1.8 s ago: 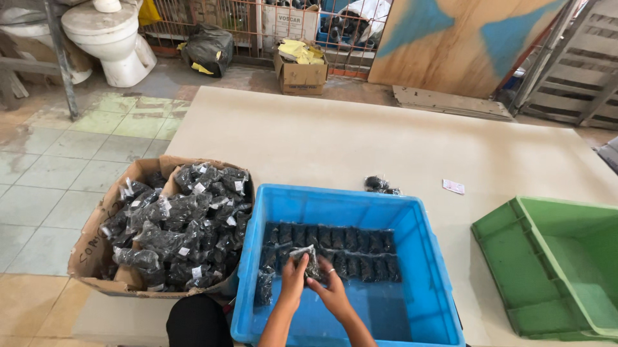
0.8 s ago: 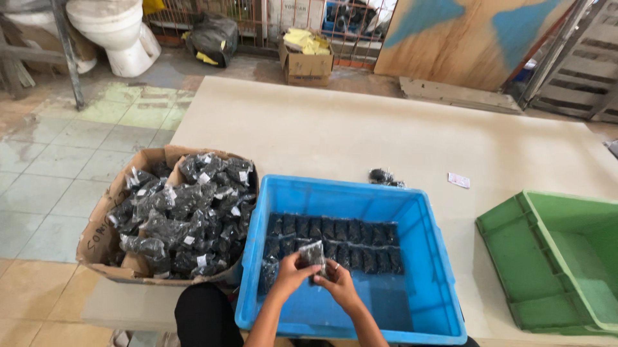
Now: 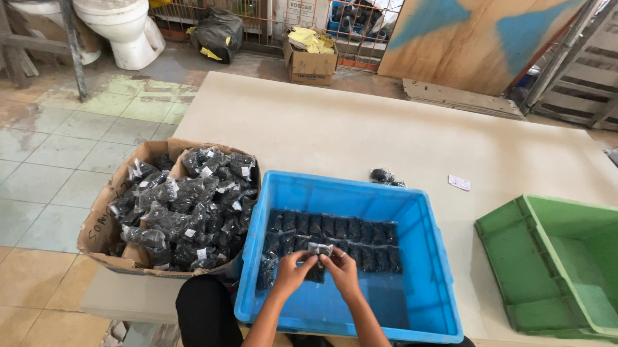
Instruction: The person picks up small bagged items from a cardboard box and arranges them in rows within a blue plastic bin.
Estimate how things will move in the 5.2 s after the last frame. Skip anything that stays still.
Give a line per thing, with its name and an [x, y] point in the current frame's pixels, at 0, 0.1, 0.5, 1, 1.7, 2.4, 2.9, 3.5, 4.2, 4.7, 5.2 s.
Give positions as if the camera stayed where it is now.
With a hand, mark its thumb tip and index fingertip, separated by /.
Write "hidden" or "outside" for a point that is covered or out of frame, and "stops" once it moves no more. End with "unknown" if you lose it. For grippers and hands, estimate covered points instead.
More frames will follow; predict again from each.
small clear bag of black parts: [317, 262] [316, 262] [316, 265] [315, 266] [314, 269] [315, 261] [317, 263] [316, 269] [329, 262] [317, 262] [320, 273]
left hand: [319, 262]/[317, 258] [317, 262]/[316, 257] [320, 265]/[318, 263] [319, 269]/[316, 265] [315, 272]/[314, 272] [321, 281]/[315, 266] [320, 292]/[315, 266] [316, 300]/[313, 265] [318, 289]/[309, 245] [321, 272]/[321, 265] [322, 281]/[323, 274]
right hand: [322, 260]/[322, 253] [323, 260]/[320, 261] [323, 263]/[320, 256] [321, 265]/[319, 254] [318, 276]/[319, 258] [319, 280]/[316, 271] [322, 284]/[322, 269] [321, 300]/[322, 269] [328, 267]/[333, 269] [324, 269]/[321, 263] [334, 255]/[341, 269]

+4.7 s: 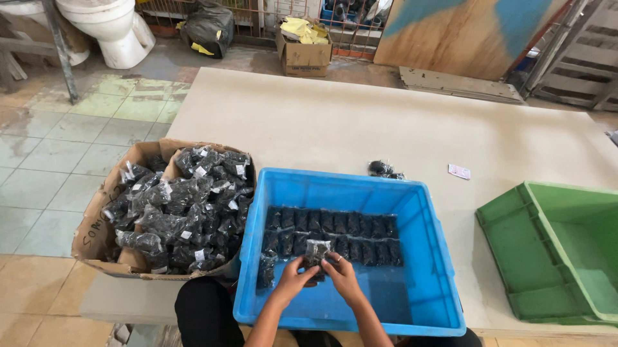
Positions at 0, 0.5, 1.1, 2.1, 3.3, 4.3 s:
small clear bag of black parts: [315, 260] [319, 271] [314, 269] [300, 262] [282, 271] [282, 271]
left hand: [320, 270]/[320, 262] [321, 279]/[323, 271] [319, 276]/[319, 264] [310, 282]/[301, 265] [299, 240]/[283, 212] [197, 222]/[171, 195]
right hand: [324, 266]/[320, 260] [332, 252]/[341, 265] [312, 250]/[316, 256] [299, 276]/[303, 249] [284, 223]/[291, 209] [185, 191]/[177, 182]

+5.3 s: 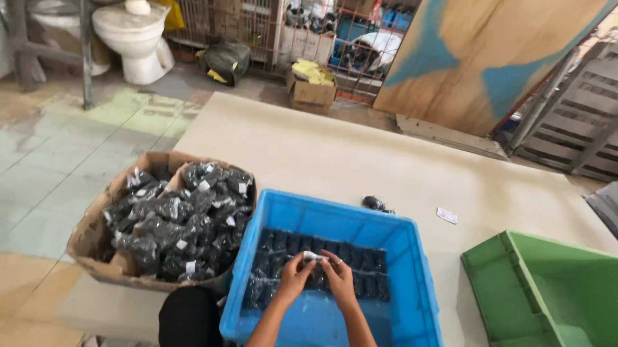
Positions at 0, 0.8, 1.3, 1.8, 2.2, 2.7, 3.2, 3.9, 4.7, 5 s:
small clear bag of black parts: [314, 268] [318, 278] [313, 267] [305, 263] [312, 268] [315, 273] [313, 271] [312, 284] stops
left hand: [316, 265]/[318, 264] [313, 261]/[316, 263] [321, 274]/[320, 270] [316, 278]/[310, 263] [320, 287]/[311, 264] [321, 296]/[317, 279] [317, 301]/[314, 279] [317, 289]/[311, 290] [310, 279]/[312, 285] [313, 278]/[314, 280]
right hand: [324, 265]/[321, 257] [333, 265]/[324, 266] [317, 279]/[314, 281] [319, 290]/[322, 274] [324, 287]/[324, 274] [318, 280]/[316, 285] [311, 289]/[314, 272] [320, 277]/[315, 285] [316, 283]/[313, 292] [322, 278]/[317, 288]

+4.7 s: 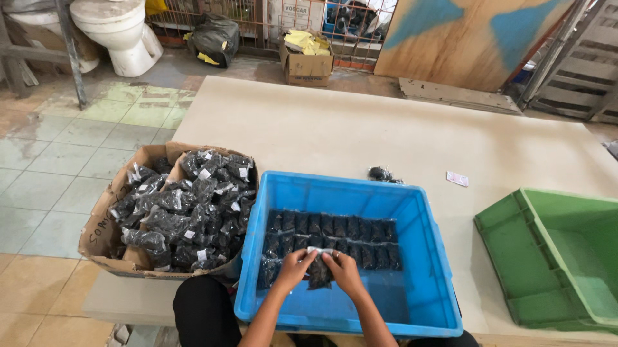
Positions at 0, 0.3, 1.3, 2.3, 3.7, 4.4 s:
small clear bag of black parts: [320, 268] [321, 264] [323, 249] [320, 263] stops
left hand: [318, 256]/[321, 262] [321, 255]/[322, 256] [326, 267]/[325, 253] [323, 288]/[322, 271] [305, 247]/[314, 256] [306, 248]/[307, 265]
right hand: [324, 259]/[323, 268] [330, 253]/[326, 264] [325, 261]/[324, 248] [324, 292]/[327, 258] [338, 268]/[327, 269] [324, 294]/[338, 264]

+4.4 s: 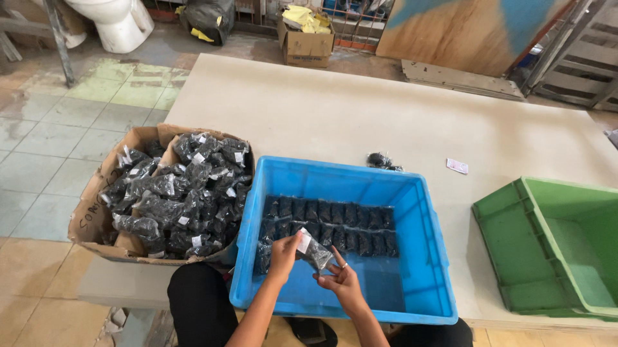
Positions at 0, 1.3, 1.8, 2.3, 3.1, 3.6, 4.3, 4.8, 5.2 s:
small clear bag of black parts: [314, 251] [310, 256] [310, 247] [302, 260] [294, 257] hidden hidden hidden [297, 265]
small clear bag of black parts: hidden hidden hidden hidden hidden hidden [182, 216] [242, 207] [313, 233]
left hand: [302, 237]/[303, 254] [306, 236]/[307, 249] [305, 233]/[308, 251] [298, 234]/[304, 252] [290, 221]/[297, 227] [200, 186]/[205, 184] [187, 216]/[165, 223] [221, 208]/[225, 206] [304, 224]/[307, 225]
right hand: [320, 283]/[335, 252] [310, 273]/[312, 261] [309, 254]/[322, 230] [290, 257]/[297, 250] [287, 257]/[296, 250] [205, 210]/[202, 197] [181, 212]/[183, 195] [260, 209]/[260, 201] [325, 242]/[328, 236]

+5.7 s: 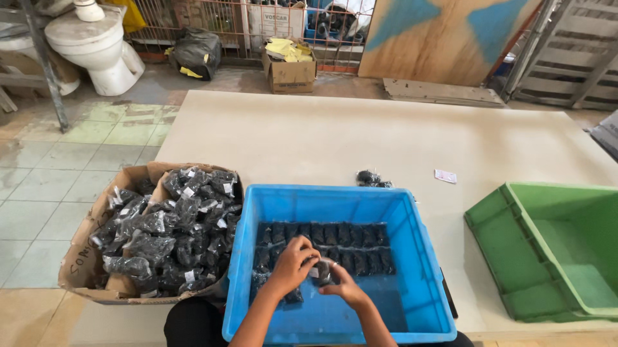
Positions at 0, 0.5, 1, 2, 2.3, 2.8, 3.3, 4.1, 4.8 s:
small clear bag of black parts: [323, 273] [312, 268] [298, 264] [304, 282] [309, 292] [310, 285] [312, 284] [318, 273] [308, 287]
left hand: [320, 263]/[318, 261] [295, 264]/[307, 261] [297, 260]/[296, 255] [306, 275]/[308, 274] [315, 284]/[316, 278] [314, 273]/[314, 277] [309, 268]/[312, 267] [314, 297]/[312, 300] [312, 284]/[313, 284]
right hand: [318, 292]/[316, 263] [310, 285]/[317, 264] [313, 288]/[312, 275] [308, 292]/[306, 285] [321, 275]/[317, 285] [318, 275]/[316, 275] [314, 283]/[312, 284] [316, 292]/[318, 272] [305, 305]/[307, 281]

